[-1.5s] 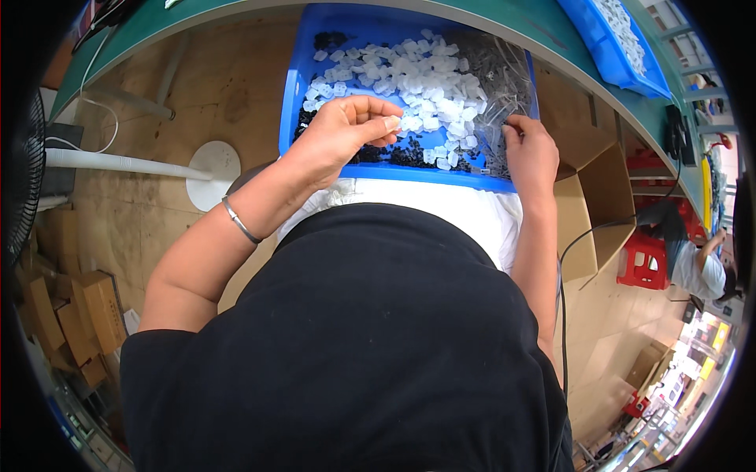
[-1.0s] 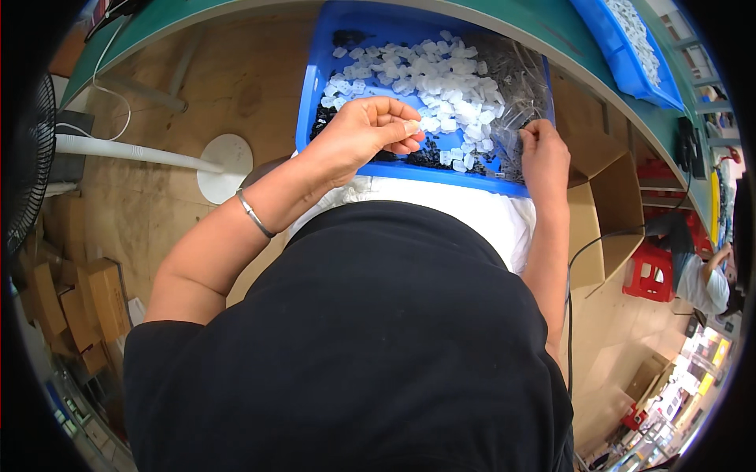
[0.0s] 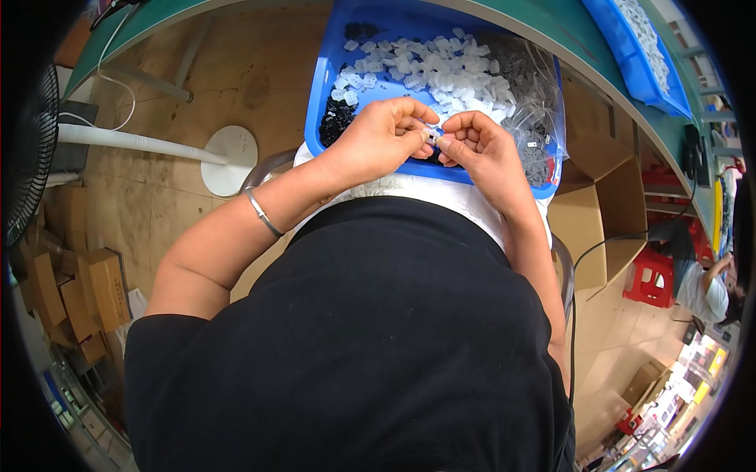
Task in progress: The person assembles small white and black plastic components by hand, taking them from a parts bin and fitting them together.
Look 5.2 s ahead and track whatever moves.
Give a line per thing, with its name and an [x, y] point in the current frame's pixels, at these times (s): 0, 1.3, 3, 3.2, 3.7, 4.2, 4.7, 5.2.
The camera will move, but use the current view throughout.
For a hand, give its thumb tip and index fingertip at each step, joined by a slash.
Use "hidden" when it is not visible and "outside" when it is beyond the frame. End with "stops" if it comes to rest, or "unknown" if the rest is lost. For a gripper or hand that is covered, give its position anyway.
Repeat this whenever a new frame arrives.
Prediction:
small white plastic housing: [430, 136] [476, 110] hidden hidden hidden hidden hidden hidden
small white plastic housing: hidden hidden hidden hidden hidden hidden [392, 82] [415, 116]
left hand: [425, 133]/[433, 123] [426, 120]/[431, 102] [398, 94]/[388, 84] [399, 62]/[389, 52] [401, 56]/[392, 41] [403, 63]/[398, 60] [388, 83]/[384, 75] [412, 112]/[416, 106]
right hand: [443, 139]/[444, 129] [498, 110]/[495, 99] outside outside [483, 135]/[466, 120] [423, 135]/[418, 128] [419, 142]/[419, 139] [439, 121]/[435, 114]

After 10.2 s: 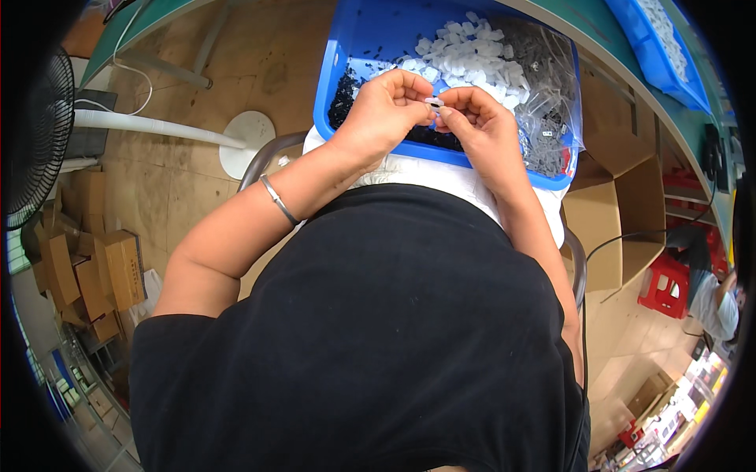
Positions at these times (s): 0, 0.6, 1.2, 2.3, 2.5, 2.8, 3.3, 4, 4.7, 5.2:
small white plastic housing: [433, 103] [436, 104] [437, 108] [438, 109] [439, 117] [440, 114] [445, 117] [443, 108] [452, 109] [447, 112]
tiny black plastic insert: [433, 106] [436, 107] hidden hidden hidden hidden [446, 120] [444, 110] [453, 112] hidden
left hand: [430, 105]/[430, 91] [433, 109]/[434, 93] [438, 112]/[440, 101] [437, 107]/[437, 102] [439, 114]/[439, 110] [440, 111]/[439, 109] [441, 115]/[445, 111] [439, 106]/[442, 99] [447, 111]/[448, 101] [443, 113]/[448, 102]
right hand: [445, 110]/[444, 102] [446, 109]/[443, 103] [441, 112]/[440, 107] [543, 131]/[547, 123] [537, 130]/[541, 122] [552, 120]/[554, 118] [465, 123]/[459, 111] [469, 112]/[463, 102] [464, 113]/[463, 112] [454, 117]/[455, 116]

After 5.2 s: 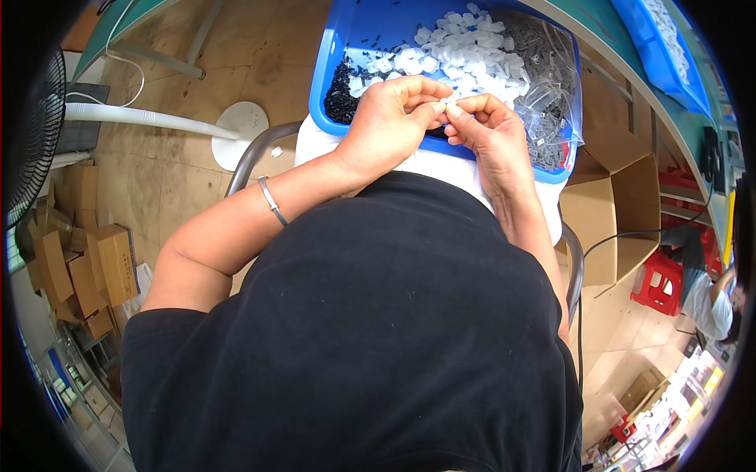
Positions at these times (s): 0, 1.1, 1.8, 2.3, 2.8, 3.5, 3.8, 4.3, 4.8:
small white plastic housing: hidden hidden [423, 84] [419, 84] [424, 88] [437, 98] [424, 88] [431, 85] [438, 99]
left hand: [441, 104]/[447, 93] [418, 55]/[423, 49] [416, 86]/[414, 81] [416, 69]/[421, 79] [419, 82]/[424, 80] [433, 93]/[430, 89] [421, 85]/[419, 83] [426, 79]/[429, 76] [441, 94]/[442, 94]

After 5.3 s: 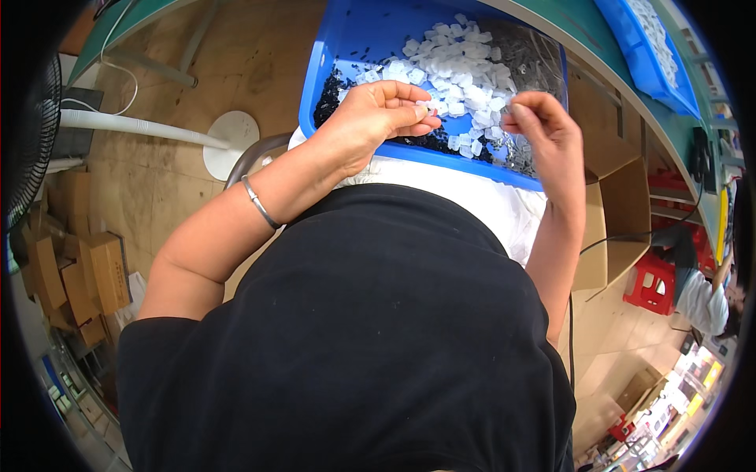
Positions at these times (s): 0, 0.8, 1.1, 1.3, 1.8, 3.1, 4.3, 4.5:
small white plastic housing: [426, 109] [435, 125] [435, 128] [437, 122] [434, 122] hidden hidden hidden
small white plastic housing: hidden hidden hidden hidden hidden [384, 104] [415, 103] [420, 108]
small metal clip: [508, 110] [441, 131] hidden hidden hidden hidden hidden hidden
left hand: [427, 105]/[427, 101] [432, 124]/[437, 112] [433, 129]/[439, 113] [434, 124]/[439, 105] [429, 121]/[433, 108] [390, 105]/[390, 94] [410, 98]/[416, 94] [414, 102]/[421, 99]
right hand: [519, 108]/[512, 104] [447, 132]/[449, 119] [441, 132]/[444, 121] [443, 128]/[443, 119] [447, 128]/[442, 118] [566, 57]/[565, 39] [431, 108]/[428, 106] [435, 101]/[430, 102]

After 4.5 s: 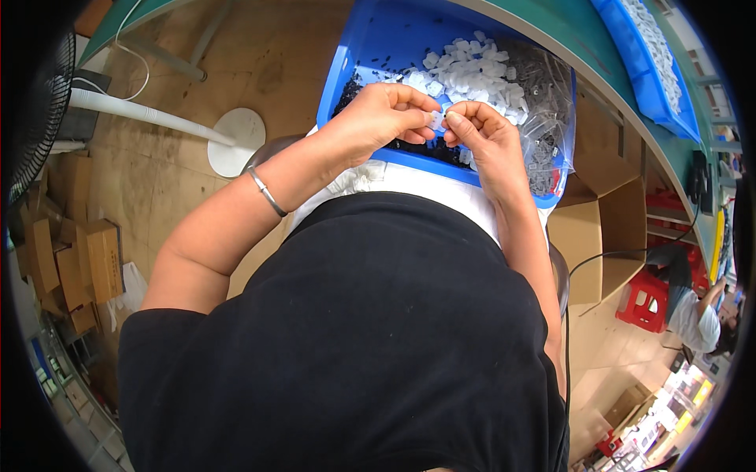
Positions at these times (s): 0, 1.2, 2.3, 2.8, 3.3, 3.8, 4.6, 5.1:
small white plastic housing: [436, 120] [437, 127] [441, 129] [439, 132] [445, 137] [442, 147] [439, 157] [443, 150]
tiny black plastic insert: [445, 114] [437, 128] hidden hidden [446, 138] hidden hidden hidden
small metal clip: hidden hidden hidden [518, 126] [453, 141] hidden hidden hidden
left hand: [431, 115]/[436, 112] [432, 124]/[438, 112] [448, 129]/[446, 125] [440, 130]/[445, 126] [445, 137]/[450, 128] [430, 144]/[455, 132] [447, 157]/[453, 142] [436, 145]/[452, 133]
right hand: [451, 115]/[446, 115] [443, 129]/[447, 127] [538, 147]/[541, 147] [531, 123]/[529, 117] [460, 140]/[455, 133] [455, 148]/[458, 140] [450, 157]/[451, 148] [457, 150]/[452, 144]

